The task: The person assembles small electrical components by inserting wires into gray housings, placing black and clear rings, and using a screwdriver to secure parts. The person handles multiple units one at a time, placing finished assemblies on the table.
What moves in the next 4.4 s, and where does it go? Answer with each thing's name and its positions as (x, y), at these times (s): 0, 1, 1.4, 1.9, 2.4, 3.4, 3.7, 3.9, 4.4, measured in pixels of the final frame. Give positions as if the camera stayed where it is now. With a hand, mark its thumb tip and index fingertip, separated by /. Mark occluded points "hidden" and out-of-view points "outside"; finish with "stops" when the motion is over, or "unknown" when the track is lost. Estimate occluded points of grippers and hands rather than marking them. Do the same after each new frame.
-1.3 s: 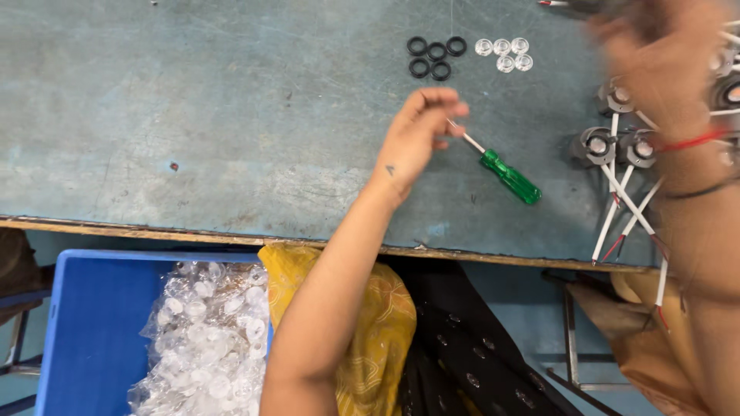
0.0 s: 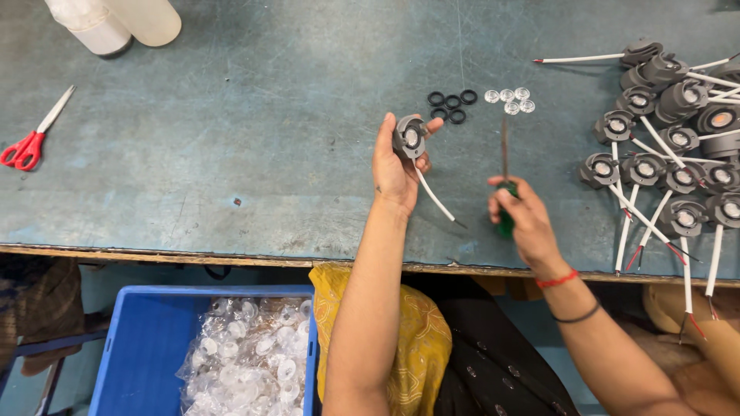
green-handled screwdriver: (506, 185) (446, 179) (444, 180) (439, 184) (438, 184) (437, 185) (437, 186) stops
gray housing with white wire: (410, 138) (396, 131) (395, 133) (391, 135) (390, 138) (424, 133) (427, 136) (425, 138) (409, 144)
left hand: (385, 107)/(420, 108) (376, 90)/(408, 96) (374, 96)/(405, 106) (372, 98)/(402, 108) (371, 100)/(402, 112) (405, 120)/(432, 114) (415, 120)/(437, 116) (421, 120)/(436, 119) (393, 121)/(417, 123)
right hand: (492, 185)/(484, 171) (443, 190)/(444, 170) (441, 191)/(442, 172) (439, 195)/(438, 178) (439, 193)/(439, 179) (438, 185)/(422, 179) (439, 191)/(423, 185) (438, 191)/(423, 187) (439, 188)/(430, 180)

